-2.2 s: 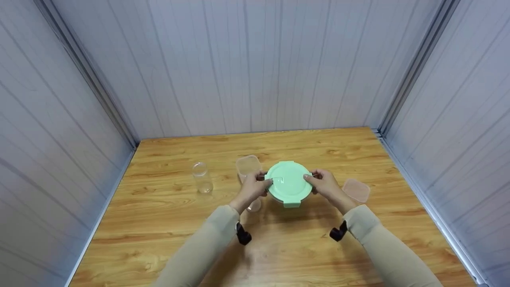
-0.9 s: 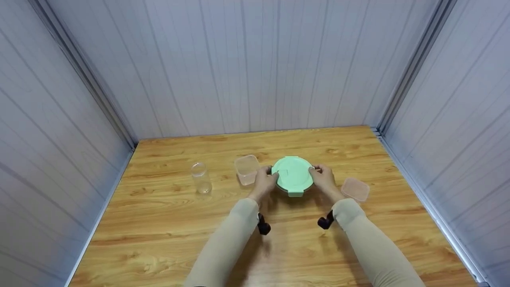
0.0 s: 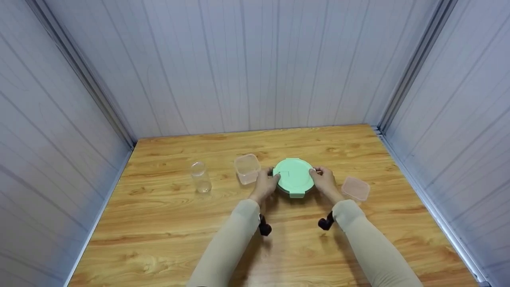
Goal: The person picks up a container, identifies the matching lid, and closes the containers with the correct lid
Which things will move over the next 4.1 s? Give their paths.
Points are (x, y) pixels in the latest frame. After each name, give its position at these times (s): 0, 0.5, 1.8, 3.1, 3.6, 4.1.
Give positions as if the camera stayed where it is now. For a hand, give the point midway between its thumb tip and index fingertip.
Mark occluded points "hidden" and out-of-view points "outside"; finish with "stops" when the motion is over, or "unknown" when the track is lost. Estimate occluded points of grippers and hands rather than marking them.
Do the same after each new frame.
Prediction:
left hand: (274, 169) (272, 172) (262, 176) (244, 164) (241, 164) (239, 165)

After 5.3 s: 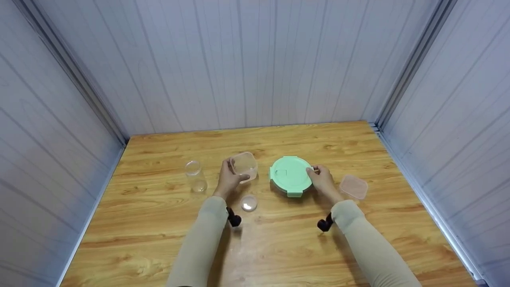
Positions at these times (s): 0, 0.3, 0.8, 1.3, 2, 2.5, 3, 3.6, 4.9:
clear square plastic container: (245, 167) (243, 166) (242, 168) (246, 169) (253, 179) (261, 187) (264, 200) (265, 213) (267, 220)
left hand: (239, 166) (237, 165) (237, 167) (241, 169) (248, 177) (255, 186) (258, 199) (259, 212) (261, 222)

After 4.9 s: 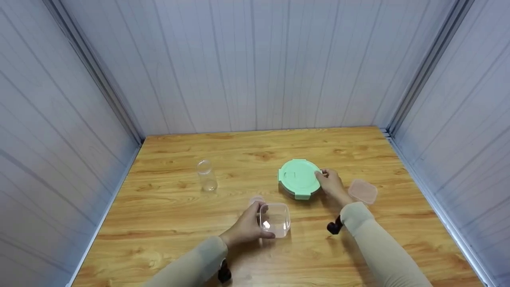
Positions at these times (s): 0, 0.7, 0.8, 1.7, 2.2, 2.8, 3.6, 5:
right hand: (315, 171) (316, 168) (317, 168) (329, 173) (335, 175) (343, 177) (357, 181) (363, 190)

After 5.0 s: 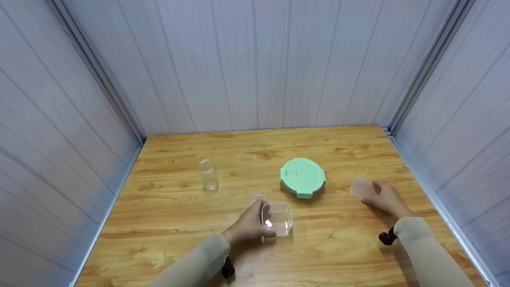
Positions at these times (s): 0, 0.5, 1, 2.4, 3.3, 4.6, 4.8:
translucent square plastic lid: (364, 190) (364, 191) (364, 190) (362, 192) (356, 183) (330, 178) (326, 180)
left hand: (271, 220) (270, 221) (270, 221) (272, 221) (272, 209) (270, 184) (270, 183)
right hand: (365, 189) (365, 190) (363, 189) (363, 183) (357, 174) (331, 169) (327, 171)

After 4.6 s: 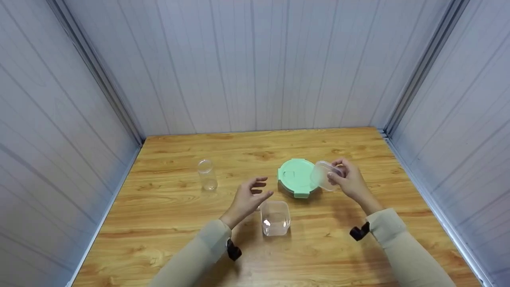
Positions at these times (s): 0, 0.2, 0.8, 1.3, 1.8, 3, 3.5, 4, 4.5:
translucent square plastic lid: (326, 176) (322, 178) (313, 183) (305, 187) (299, 190) (287, 193) (284, 194) (282, 198) (279, 206)
left hand: (268, 183) (268, 183) (272, 182) (274, 183) (277, 186) (274, 190) (270, 189) (270, 189) (271, 202)
right hand: (327, 169) (324, 171) (313, 173) (303, 176) (296, 179) (286, 186) (283, 193) (281, 197) (278, 204)

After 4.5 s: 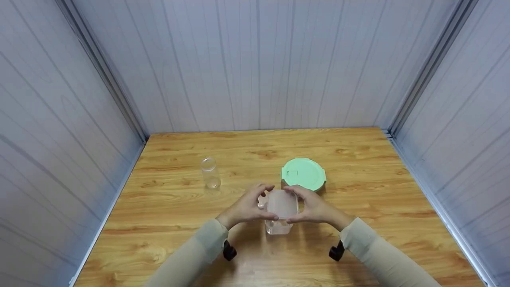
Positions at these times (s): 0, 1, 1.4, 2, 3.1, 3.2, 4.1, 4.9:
left hand: (274, 201) (273, 211) (272, 212) (271, 213) (270, 213) (270, 213) (270, 217) (277, 212)
right hand: (282, 203) (280, 210) stops

